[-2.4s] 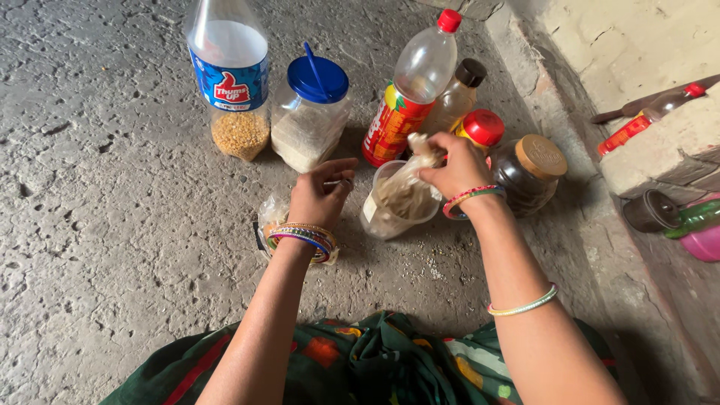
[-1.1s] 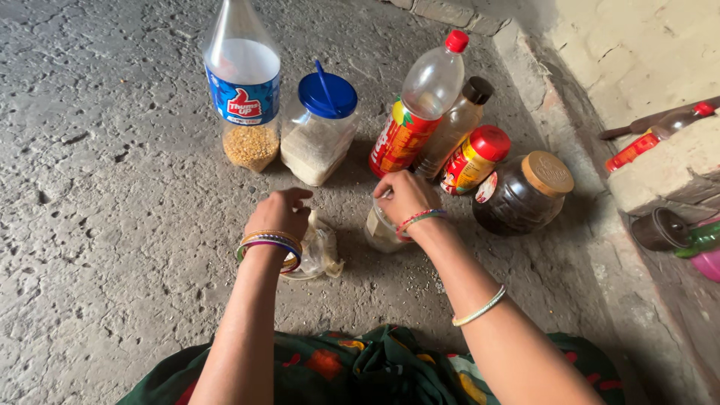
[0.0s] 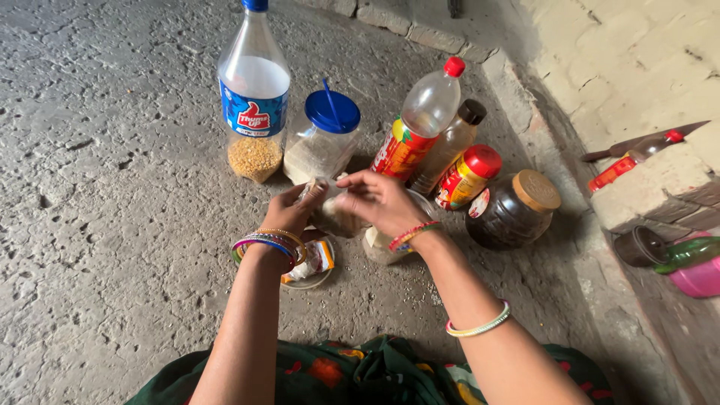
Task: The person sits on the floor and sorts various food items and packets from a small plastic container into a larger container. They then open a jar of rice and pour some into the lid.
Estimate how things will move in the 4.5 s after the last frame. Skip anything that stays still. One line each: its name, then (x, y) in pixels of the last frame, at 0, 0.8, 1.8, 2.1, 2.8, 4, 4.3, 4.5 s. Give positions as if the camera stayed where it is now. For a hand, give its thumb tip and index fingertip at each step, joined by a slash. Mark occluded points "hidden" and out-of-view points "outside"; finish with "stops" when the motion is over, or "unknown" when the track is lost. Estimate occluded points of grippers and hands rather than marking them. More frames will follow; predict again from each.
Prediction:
knotted yellowish clear plastic bag: (335, 209) (338, 175) (415, 182) (415, 206) (393, 213) (403, 230) stops
small whitish clear plastic bag: (306, 261) (306, 261) (306, 261) (306, 261) (306, 261) (301, 246) (300, 256) (305, 256)
left hand: (319, 183)/(323, 186) (319, 192)/(310, 157) (391, 233)/(391, 182) (400, 248)/(402, 212) (404, 253)/(404, 217) (279, 239)/(287, 212) (278, 237)/(288, 211) (279, 232)/(290, 206)
right hand: (345, 204)/(341, 185) (362, 167)/(365, 147) (427, 185)/(431, 166) (424, 214)/(426, 195) (407, 224)/(406, 221) (303, 251)/(309, 227) (303, 253)/(309, 239) (310, 239)/(314, 228)

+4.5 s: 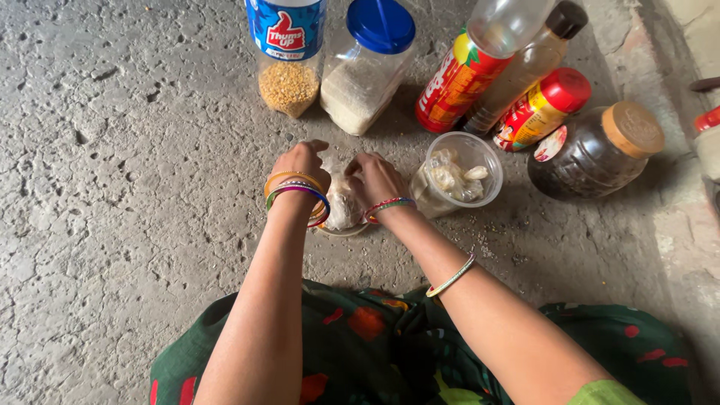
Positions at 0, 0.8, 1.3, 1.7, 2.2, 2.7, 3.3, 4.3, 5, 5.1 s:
small whitish clear plastic bag: (342, 200) (340, 141) (380, 136) (451, 155) (445, 163) (427, 161) hidden (456, 172) hidden hidden
orange spice packet: (353, 200) (353, 200) (353, 200) (353, 200) (353, 200) (353, 200) (353, 200) (347, 211) (448, 149) (460, 152)
left hand: (314, 173)/(327, 145) (338, 158)/(327, 130) (361, 132)/(369, 117) (426, 179)/(435, 140) (438, 190)/(439, 170) (429, 186)/(440, 166) (337, 176)/(351, 161) (336, 188)/(344, 172) (411, 162)/(413, 129) (419, 177)/(425, 136)
right hand: (347, 183)/(352, 170) (355, 143)/(360, 131) (398, 135)/(393, 120) (470, 146)/(467, 134) (450, 166)/(447, 156) (432, 174)/(435, 169) (440, 165)/(433, 159) (361, 200)/(366, 186) (455, 133)/(453, 118) (469, 136)/(469, 121)

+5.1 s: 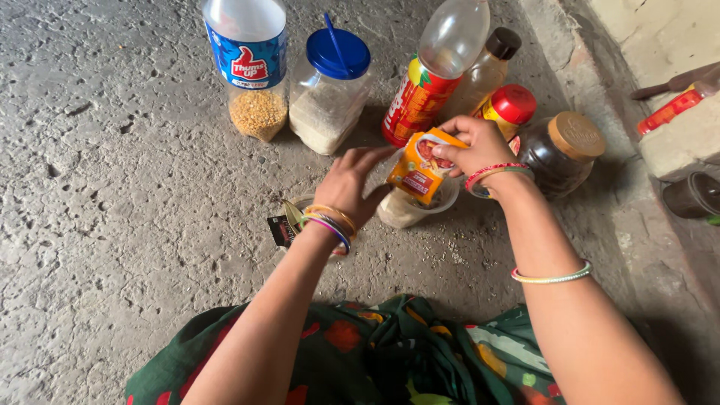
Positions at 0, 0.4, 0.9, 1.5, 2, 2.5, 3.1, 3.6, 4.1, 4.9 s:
orange spice packet: (426, 165) (421, 185) (416, 192) (409, 187) (421, 177) stops
black and red sachet: (282, 230) (282, 230) (282, 230) (282, 230) (282, 230) (301, 228) (301, 224) (331, 182) (432, 174) (419, 183)
left hand: (390, 191)/(392, 152) (415, 207)/(409, 178) (422, 202)/(411, 176) (388, 184)/(391, 166) (297, 204)/(299, 195) (301, 213)/(297, 198) (298, 204)/(302, 181) (331, 146)/(331, 124) (415, 197)/(420, 173) (424, 219)/(415, 184)
right hand: (436, 150)/(435, 136) (426, 175)/(431, 164) (421, 198)/(414, 187) (417, 177)/(413, 173) (345, 191)/(341, 184) (312, 233)/(309, 196) (311, 219)/(307, 195) (349, 171)/(353, 161) (441, 159)/(436, 154) (426, 188)/(414, 175)

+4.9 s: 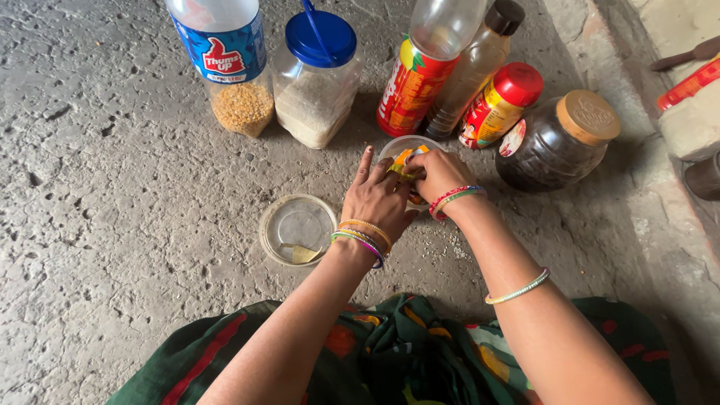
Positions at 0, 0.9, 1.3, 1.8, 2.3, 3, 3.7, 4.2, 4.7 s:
orange spice packet: (407, 166) (407, 166) (407, 166) (407, 166) (407, 166) (385, 191) (382, 182) stops
black and red sachet: (409, 177) (339, 158) (355, 229) (355, 229) (355, 229) (341, 222) (386, 159) (420, 178) (416, 181)
dried bay leaf: (300, 253) (300, 253) (318, 227) (340, 195) (400, 162) hidden hidden hidden hidden
left hand: (416, 215)/(406, 177) (326, 154)/(341, 132) (315, 160)/(328, 142) (326, 152)/(335, 140) (350, 194)/(358, 182) (315, 220)/(321, 202) (349, 171)/(352, 146) (412, 205)/(404, 181) (422, 205)/(404, 178)
right hand: (418, 180)/(406, 167) (351, 170)/(346, 162) (288, 255)/(296, 239) (350, 193)/(346, 182) (404, 166)/(405, 152) (394, 175)/(388, 165) (416, 155)/(420, 136) (432, 168)/(439, 156) (429, 173)/(433, 162)

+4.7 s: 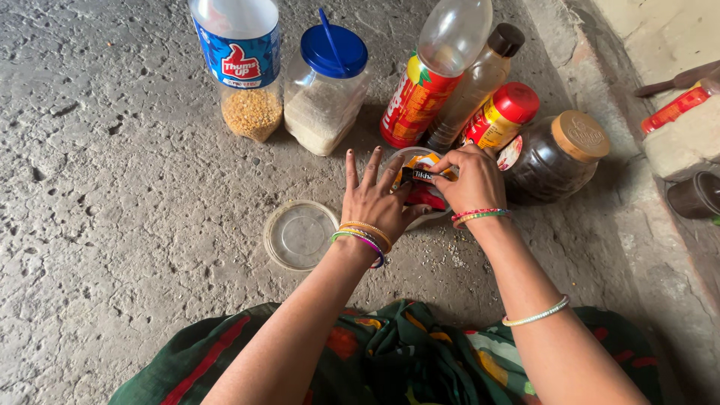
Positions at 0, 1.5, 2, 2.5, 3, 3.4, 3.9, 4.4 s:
clear round plastic lid: (302, 235) (302, 235) (302, 235) (301, 239) (296, 199) (401, 139) (425, 172) (429, 178)
black and red sachet: (423, 188) (415, 204) stops
left hand: (429, 211)/(411, 185) (427, 225)/(407, 187) (414, 208)/(396, 160) (418, 218)/(412, 190) (411, 215)/(395, 183) (414, 224)/(400, 185) (410, 225)/(402, 180) (384, 193)/(393, 171)
right hand: (435, 181)/(439, 171) (430, 193)/(412, 193) (378, 146)/(371, 135) (315, 210)/(307, 199) (320, 158)/(319, 154) (437, 122)/(445, 108) (450, 203)/(439, 175) (449, 215)/(442, 185)

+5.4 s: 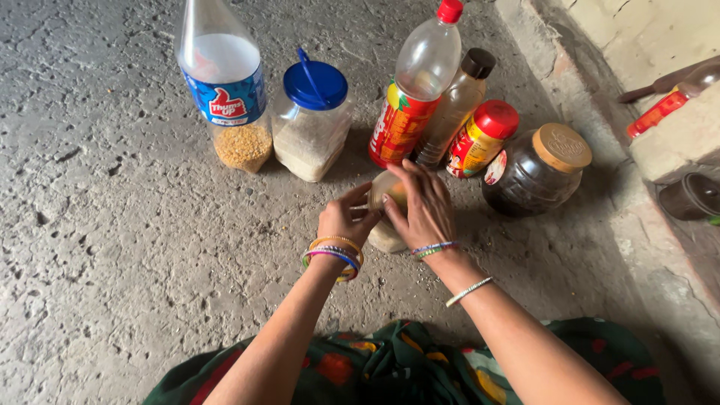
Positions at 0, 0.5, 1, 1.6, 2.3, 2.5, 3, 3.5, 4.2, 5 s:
clear round plastic container: (395, 210) (405, 204) (432, 203) (437, 216) (436, 230) (467, 231) (661, 217) outside outside outside
clear round plastic lid: (398, 196) (401, 188) (433, 189) (438, 201) (442, 223) (474, 225) (670, 212) outside outside outside
left hand: (379, 214)/(369, 184) (376, 203)/(379, 165) (397, 205)/(395, 167) (412, 200)/(409, 164) (384, 191)/(371, 195) (390, 184)/(380, 195) (547, 190)/(525, 174) (686, 242)/(665, 210) outside (644, 238)/(657, 215)
right hand: (386, 196)/(392, 160) (386, 199)/(392, 166) (409, 189)/(428, 172) (416, 188)/(410, 188) (426, 195)/(423, 191) (464, 210)/(446, 216) (617, 209)/(594, 203) outside outside (611, 214)/(604, 204)

